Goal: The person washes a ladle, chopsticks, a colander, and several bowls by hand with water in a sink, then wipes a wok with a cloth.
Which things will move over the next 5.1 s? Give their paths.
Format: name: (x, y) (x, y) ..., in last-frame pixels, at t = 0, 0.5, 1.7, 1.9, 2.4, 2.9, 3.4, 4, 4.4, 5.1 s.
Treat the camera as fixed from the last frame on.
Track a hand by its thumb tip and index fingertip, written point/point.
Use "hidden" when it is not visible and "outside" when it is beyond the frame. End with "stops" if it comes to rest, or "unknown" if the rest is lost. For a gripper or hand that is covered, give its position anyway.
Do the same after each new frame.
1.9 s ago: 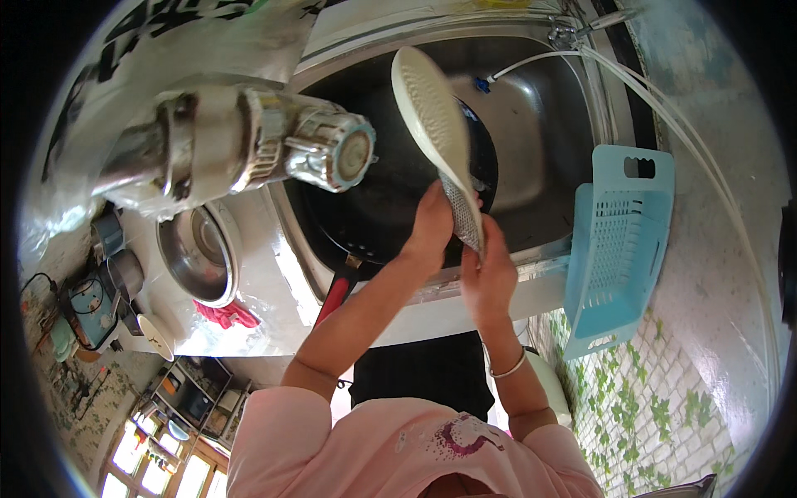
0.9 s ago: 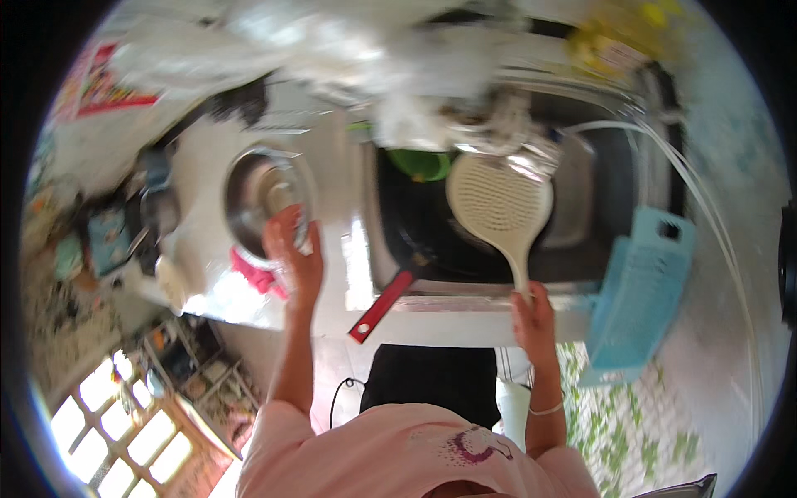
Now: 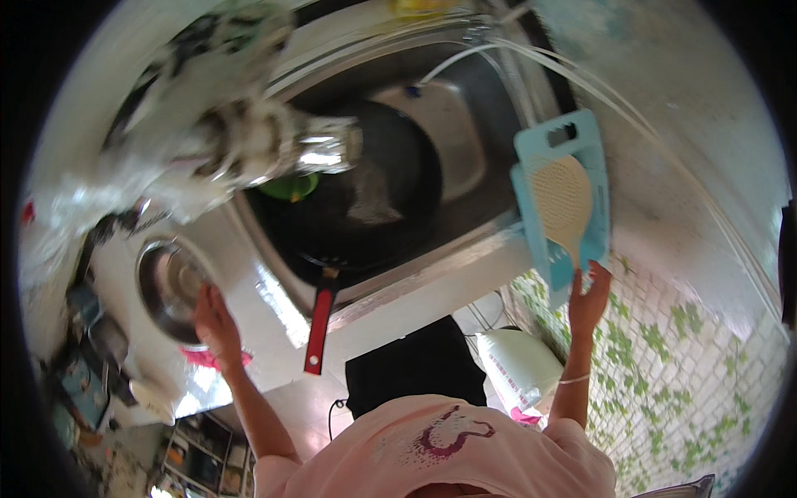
gray mesh dishcloth: (371, 197) (371, 197) (371, 197) (371, 197) (371, 197) (371, 197) (384, 192) (390, 177) (338, 128) (414, 118)
stainless steel bowl: (174, 290) (170, 294) (132, 309) (142, 317) stops
large white floral bowl: (211, 273) (211, 273) (211, 273) (211, 273) (179, 287) (306, 296) (421, 147) (384, 141) stops
left hand: (215, 291)/(209, 282) (215, 289)/(194, 274) (150, 308)/(137, 310) (213, 309)/(194, 303) (211, 322)/(208, 313) (289, 346)/(275, 324) (371, 204)/(375, 187) (412, 185)/(415, 170) (378, 157)/(374, 136) (407, 145)/(418, 114)
right hand: (581, 272)/(589, 265) (495, 275)/(491, 269) (421, 221)/(416, 210) (394, 189)/(382, 160) (358, 224)/(355, 208) (368, 314)/(364, 278) (462, 179)/(477, 134) (428, 156)/(439, 125) (421, 165)/(433, 125) (425, 167)/(436, 127)

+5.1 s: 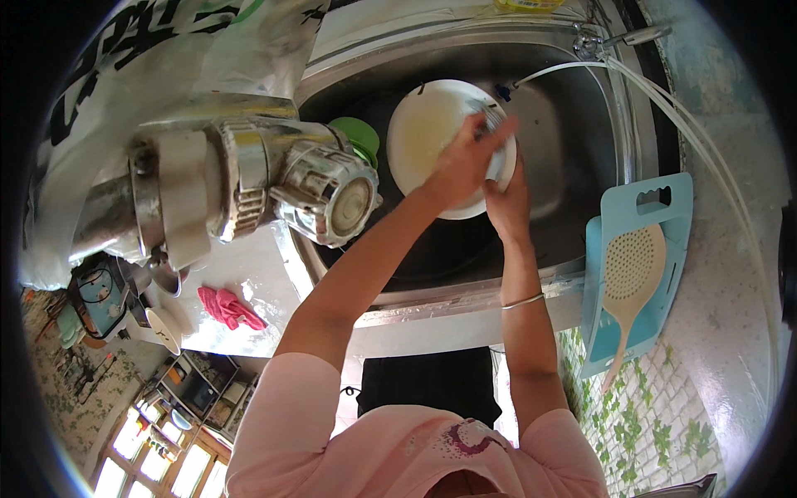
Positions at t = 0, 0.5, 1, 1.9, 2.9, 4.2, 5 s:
gray mesh dishcloth: (489, 122) (496, 140) (503, 158) (425, 107) (472, 137) (442, 148) hidden
large white floral bowl: (448, 147) (446, 146) (451, 147) (443, 147) (439, 149) (439, 145) (425, 159)
left hand: (476, 150)/(495, 118) (493, 133)/(514, 120) (496, 145)/(507, 140) (445, 146)/(451, 119) (455, 134)/(468, 126) (468, 152)/(460, 133) (356, 163)/(387, 158)
right hand: (492, 180)/(513, 137) (487, 179)/(509, 140) (479, 186)/(502, 141) (484, 176)/(501, 134) (489, 177)/(505, 141) (478, 177)/(499, 135) (517, 181)/(502, 166)

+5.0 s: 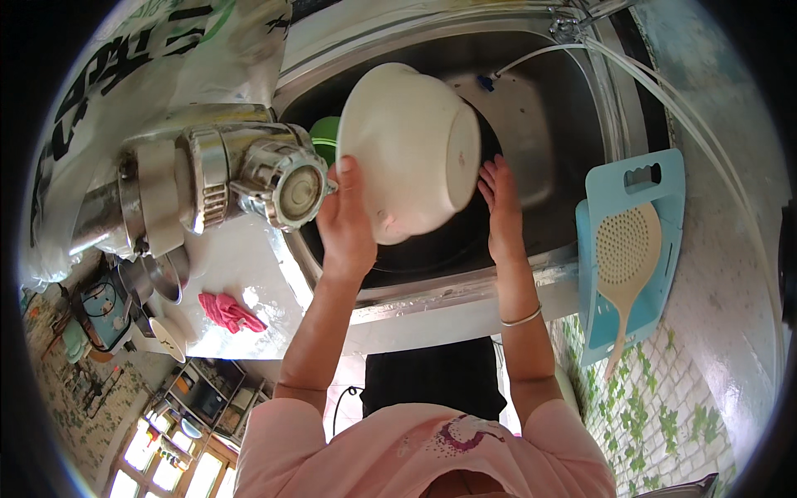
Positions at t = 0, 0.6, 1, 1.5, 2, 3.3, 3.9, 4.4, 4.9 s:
gray mesh dishcloth: hidden hidden (469, 172) (444, 110) (399, 163) hidden hidden hidden hidden
large white floral bowl: (408, 152) (480, 164) (499, 163) (528, 183) (547, 170) (247, 341) (234, 283) stops
left hand: (340, 159)/(371, 153) (420, 175)/(419, 151) (477, 232)/(463, 162) (524, 188)/(515, 146) (390, 199)/(420, 165) (211, 319)/(219, 309) (188, 335)/(196, 320) stops
right hand: (504, 170)/(490, 156) (578, 209)/(537, 196) (577, 196)/(530, 189) (603, 218)/(559, 201) (674, 225)/(631, 178) (265, 373)/(281, 360) (263, 328)/(261, 327) (236, 282)/(205, 263) (217, 239)/(197, 233)

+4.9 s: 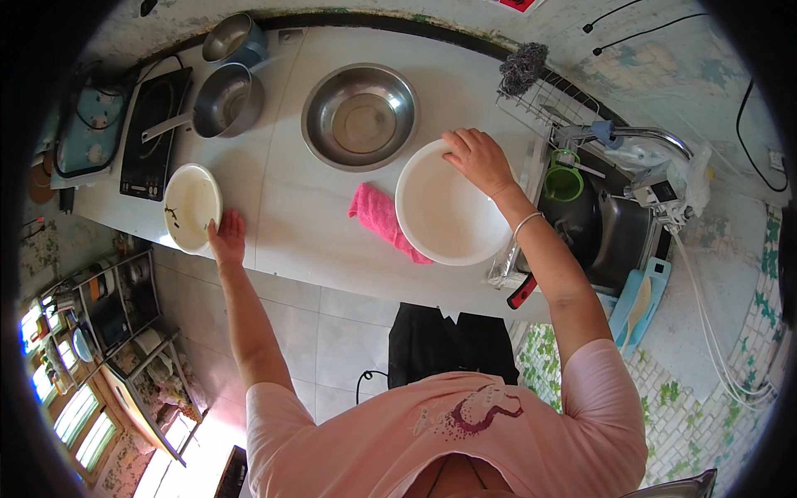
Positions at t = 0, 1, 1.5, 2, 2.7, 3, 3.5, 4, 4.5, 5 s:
gray mesh dishcloth: hidden (606, 244) (594, 230) (584, 220) (582, 207) (586, 220) (606, 180) (614, 230) (622, 207) (603, 181)
large white floral bowl: (453, 203) (470, 199) stops
smaller plain white bowl: (193, 208) (486, 261) (617, 232) (608, 209) (593, 207) (592, 208) (590, 208) (597, 208) (592, 205) (597, 210)
left hand: (211, 219)/(225, 211) (434, 303)/(432, 287) (555, 243)/(555, 223) (549, 213)/(551, 200) (547, 219)/(549, 205) (544, 237)/(546, 223) (581, 197)/(593, 177) (582, 230)/(577, 231) (592, 216)/(608, 210) (580, 187)/(590, 173)
right hand: (451, 156)/(449, 136) (600, 294)/(576, 257) (600, 258)/(613, 241) (592, 224)/(609, 209) (586, 225)/(595, 210) (584, 227)/(594, 211) (581, 226)/(590, 210) (590, 229)/(584, 213) (582, 226)/(593, 209) (584, 230)/(597, 209)

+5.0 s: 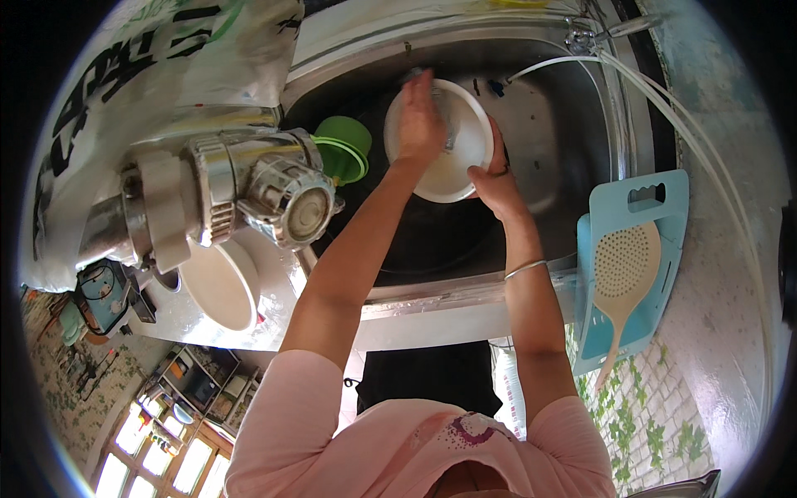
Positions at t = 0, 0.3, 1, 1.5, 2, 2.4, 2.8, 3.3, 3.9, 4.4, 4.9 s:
gray mesh dishcloth: (423, 82) (486, 164) (465, 167) (466, 159) (458, 183) (429, 180) (427, 131) (423, 159) (423, 168) (422, 98) (446, 172)
left hand: (430, 106)/(431, 75) (470, 183)/(486, 177) (479, 208)/(479, 184) (478, 203)/(478, 186) (462, 197)/(456, 187) (420, 182)/(425, 164) (414, 124)/(404, 114) (410, 153)/(415, 138) (424, 191)/(430, 185) (439, 138)/(447, 108) (432, 207)/(457, 184)
right hand: (471, 170)/(489, 119) (472, 184)/(479, 129) (476, 149)/(480, 126) (472, 154)/(479, 137) (471, 160)/(477, 132) (473, 161)/(483, 124) (474, 163)/(486, 118) (466, 166)/(486, 115) (463, 158)/(481, 117) (470, 162)/(487, 115) (479, 152)/(489, 117)

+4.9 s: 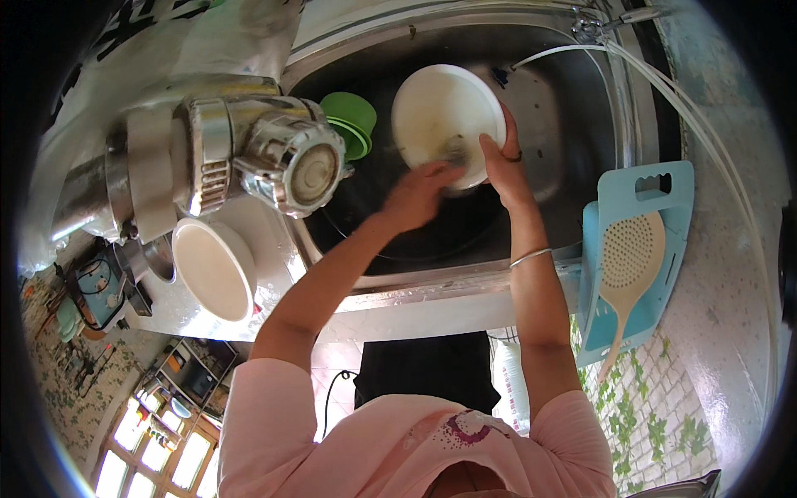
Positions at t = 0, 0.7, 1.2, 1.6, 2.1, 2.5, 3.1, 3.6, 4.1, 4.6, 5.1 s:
gray mesh dishcloth: (453, 157) (439, 123) (446, 126) (453, 129) (463, 134) (468, 158) (474, 193) (456, 158) (436, 123) (436, 123) hidden
smaller plain white bowl: (448, 126) (439, 123) (437, 139) (497, 150) (499, 150) (489, 172) (484, 119) (483, 186) (405, 293) (225, 317) (224, 270)
left hand: (436, 194)/(461, 172) (449, 137)/(431, 109) (376, 125)/(406, 118) (421, 139)/(410, 132) (455, 166)/(470, 142) (421, 109)/(439, 99) (474, 225)/(482, 189) (353, 138)/(402, 109) (298, 263)/(378, 244) (225, 346)/(234, 315) (227, 295)/(232, 278)
right hand: (485, 139)/(495, 106) (473, 129)/(488, 98) (524, 145)/(506, 133) (587, 184)/(550, 159) (569, 176)/(524, 168) (580, 218)/(538, 188) (579, 148)/(549, 114) (598, 190)/(557, 155) (431, 344)/(453, 326) (261, 360)/(260, 348) (257, 316)/(256, 306)

